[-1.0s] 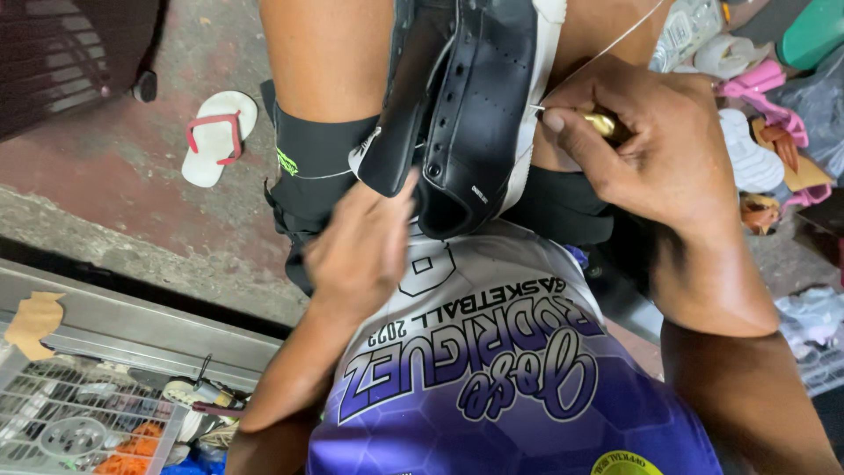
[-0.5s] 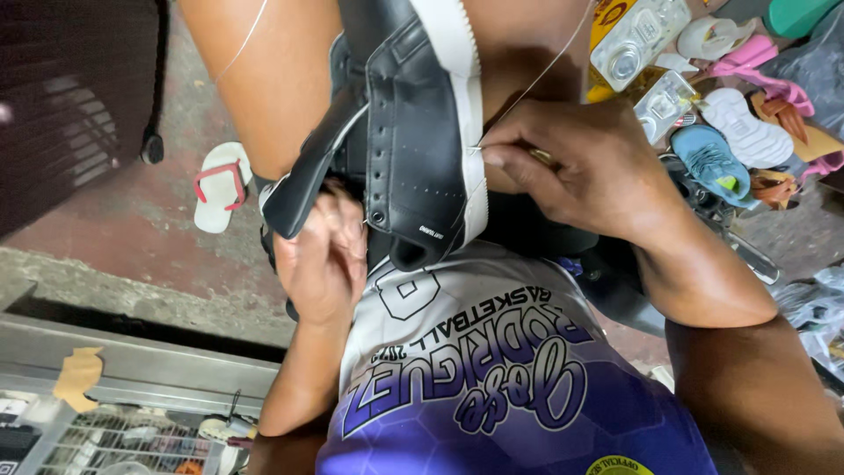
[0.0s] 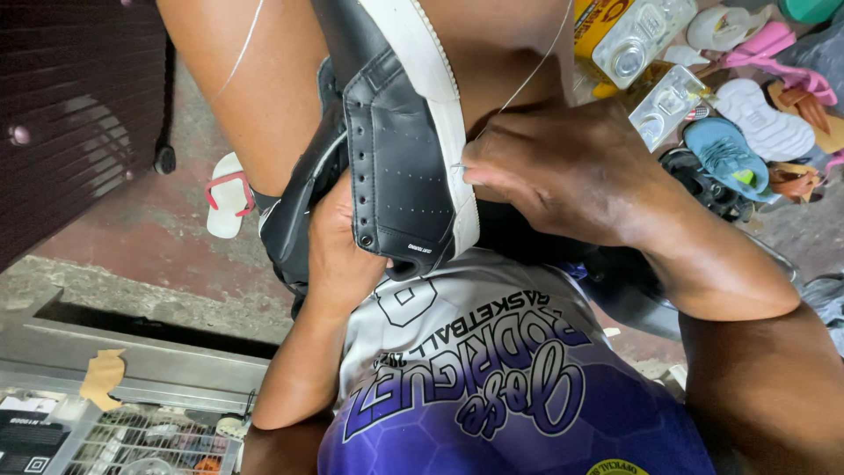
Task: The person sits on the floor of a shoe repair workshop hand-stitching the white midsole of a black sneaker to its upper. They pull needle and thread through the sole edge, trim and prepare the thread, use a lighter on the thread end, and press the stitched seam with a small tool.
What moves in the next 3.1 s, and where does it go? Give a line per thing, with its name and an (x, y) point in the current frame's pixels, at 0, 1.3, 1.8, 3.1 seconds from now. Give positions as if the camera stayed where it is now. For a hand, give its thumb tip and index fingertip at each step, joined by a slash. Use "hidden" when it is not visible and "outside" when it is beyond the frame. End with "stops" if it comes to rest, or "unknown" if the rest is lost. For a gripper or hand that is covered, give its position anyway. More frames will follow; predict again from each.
black sneaker with white midsole: (398, 139) (394, 145) (385, 118) (377, 106)
brass-handled stitching awl: hidden (546, 159) (493, 212) hidden
white stitching thread: (531, 77) (496, 110) (506, 101) (499, 107)
left hand: (399, 201)/(405, 169) (413, 259)/(380, 247) (436, 187)/(440, 178) (490, 225)/(421, 111)
right hand: (474, 185)/(475, 166) (526, 177)/(603, 163) (471, 241)/(477, 164) (769, 48)/(781, 29)

